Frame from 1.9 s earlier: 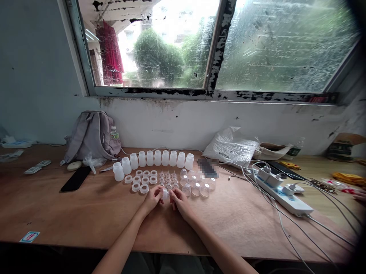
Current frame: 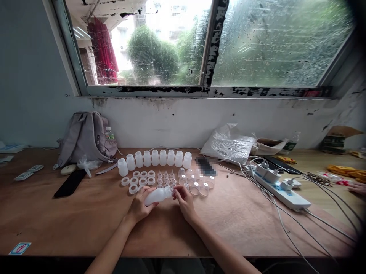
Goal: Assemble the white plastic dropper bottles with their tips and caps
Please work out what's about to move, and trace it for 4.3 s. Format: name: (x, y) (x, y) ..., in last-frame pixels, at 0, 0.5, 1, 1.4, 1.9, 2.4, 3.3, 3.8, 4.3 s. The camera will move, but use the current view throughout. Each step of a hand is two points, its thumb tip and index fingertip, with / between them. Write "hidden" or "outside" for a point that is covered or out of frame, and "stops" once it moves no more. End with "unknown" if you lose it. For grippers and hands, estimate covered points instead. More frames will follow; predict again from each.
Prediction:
white plastic bottle: (154, 197) (155, 199) (156, 200) (154, 198) (163, 205) (164, 200) (168, 190) (169, 193) (170, 197)
white screw collar with clear tip: (168, 193) (168, 196) (169, 198) (165, 191) (170, 194) (169, 190) (177, 183) (177, 188) (180, 195)
clear dome cap: (210, 182) (210, 182) (210, 182) (210, 182) (210, 182) (210, 182) (213, 180) (217, 180) (187, 195)
left hand: (156, 202)/(156, 189) (156, 205)/(157, 192) (157, 207)/(159, 193) (157, 200)/(158, 194) (165, 202)/(169, 204) (168, 200)/(170, 199) (171, 196)/(168, 184) (171, 198)/(169, 186) (170, 203)/(173, 191)
right hand: (175, 190)/(174, 190) (175, 190)/(180, 200) unknown

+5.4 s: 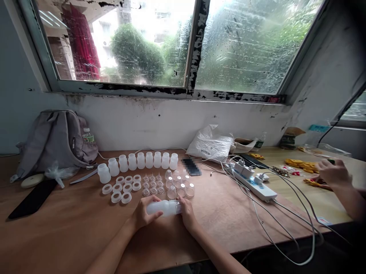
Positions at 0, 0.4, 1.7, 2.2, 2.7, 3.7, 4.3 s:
white plastic bottle: (157, 209) (160, 209) (91, 180) stops
white screw collar with clear tip: (172, 207) (172, 207) (87, 172) stops
clear dome cap: (177, 207) hidden (86, 170) stops
white screw collar ring: (126, 198) (126, 198) (126, 198) (126, 198) (127, 196) (147, 203) (145, 203)
clear silicone tip: hidden hidden (145, 193) (145, 193) (145, 192) (148, 202) (145, 202)
left hand: (162, 211)/(161, 205) (157, 202)/(160, 205) (99, 184)/(92, 182) (118, 199)/(118, 195) (129, 200)/(131, 199) (150, 208)/(151, 199) (148, 207)/(148, 200)

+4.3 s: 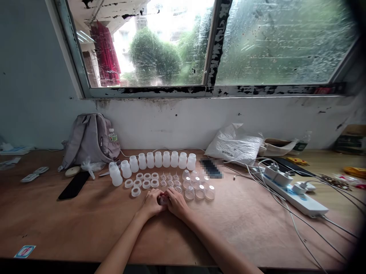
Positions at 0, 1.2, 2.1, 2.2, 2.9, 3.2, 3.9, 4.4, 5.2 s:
white plastic bottle: (126, 169) (126, 169) (126, 169) (126, 169) (126, 169) (126, 169) (124, 166) (138, 172) (161, 195)
white screw collar ring: (162, 200) (167, 188) (166, 187) (165, 187) (164, 189) (164, 189) (165, 191) (167, 188) (172, 186)
clear silicone tip: (163, 199) (169, 186) (168, 186) (167, 187) (166, 188) (167, 189) (169, 192) (172, 190) (176, 185)
left hand: (165, 204)/(165, 198) (170, 192)/(170, 183) (167, 191)/(168, 181) (166, 190)/(168, 182) (164, 190)/(167, 184) (165, 191)/(166, 186) (132, 169)/(127, 162) (140, 176)/(138, 173) (167, 201)/(161, 188)
right hand: (165, 195)/(164, 198) (175, 189)/(172, 191) (169, 188)/(169, 185) (169, 190)/(168, 185) (169, 192)/(169, 189) (169, 193)/(168, 191) (171, 196)/(169, 191) (171, 193)/(170, 189) (177, 187)/(175, 183)

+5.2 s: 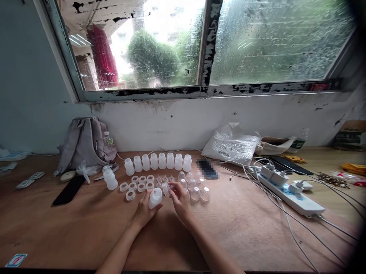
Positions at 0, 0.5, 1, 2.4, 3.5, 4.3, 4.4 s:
white screw collar ring: (165, 189) (164, 192) (164, 195) stops
left hand: (161, 204)/(156, 191) (158, 202)/(153, 192) (157, 203)/(154, 192) (155, 204)/(154, 198) stops
right hand: (171, 190)/(168, 186) (170, 193)/(166, 188) (167, 188)/(172, 193) (166, 189)/(168, 193) (168, 190)/(166, 187) (170, 186)/(174, 196) unknown

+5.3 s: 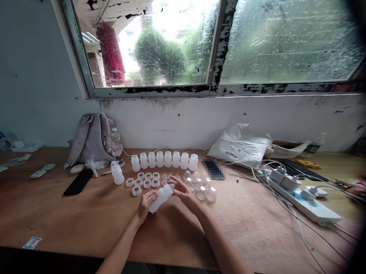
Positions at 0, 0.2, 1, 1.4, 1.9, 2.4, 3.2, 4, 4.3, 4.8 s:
white plastic bottle: (160, 199) (160, 200) (162, 200) (160, 197) (157, 193) (160, 197) (158, 199) (159, 194) (159, 194) (159, 191)
white screw collar ring: (168, 190) (169, 191) (169, 191) (167, 190) (165, 187) (169, 192) (169, 193) (163, 184) (159, 186) (158, 182)
clear silicone tip: (172, 186) (172, 188) (171, 188) (170, 187) (169, 184) (173, 190) (173, 191) (164, 180) (159, 182) hidden
clear dome cap: (191, 193) (191, 193) (191, 193) (191, 193) (188, 194) (177, 189) (175, 191) (162, 179) (159, 183) (158, 178)
left hand: (158, 194)/(162, 194) (161, 197)/(162, 193) (167, 204)/(167, 198) (164, 202)/(161, 188) (159, 197)/(157, 189) (161, 202)/(160, 191) (161, 203)/(160, 192) (160, 196)/(158, 184) (161, 197)/(158, 186) (160, 180)/(160, 176)
right hand: (174, 188)/(172, 186) (171, 189)/(170, 187) (170, 190)/(167, 183) (169, 191)/(168, 186) (188, 190)/(189, 187) (179, 188)/(178, 182) (177, 190)/(177, 188) (164, 180)/(162, 174) (161, 181)/(158, 173) (172, 187)/(170, 188)

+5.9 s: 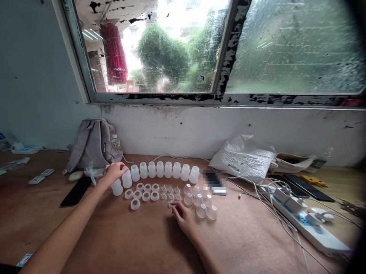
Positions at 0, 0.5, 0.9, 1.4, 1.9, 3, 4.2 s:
white screw collar ring: (135, 204) (135, 204) (135, 204) (135, 204) (137, 203) (156, 209) (162, 217)
clear silicone tip: (170, 205) (170, 205) (170, 205) (170, 205) (170, 205) (166, 219) (165, 215)
left hand: (128, 168)/(125, 168) (126, 169)/(123, 168) (125, 169)/(122, 168) (126, 168)/(125, 165) (142, 203)/(145, 199) (157, 212)/(158, 204) (166, 222)/(167, 211)
right hand: (173, 207)/(171, 206) (172, 207)/(171, 207) (176, 205)/(174, 206) (180, 204)/(177, 204) (179, 204)/(181, 202) (174, 215)/(168, 210) (167, 215)/(167, 216)

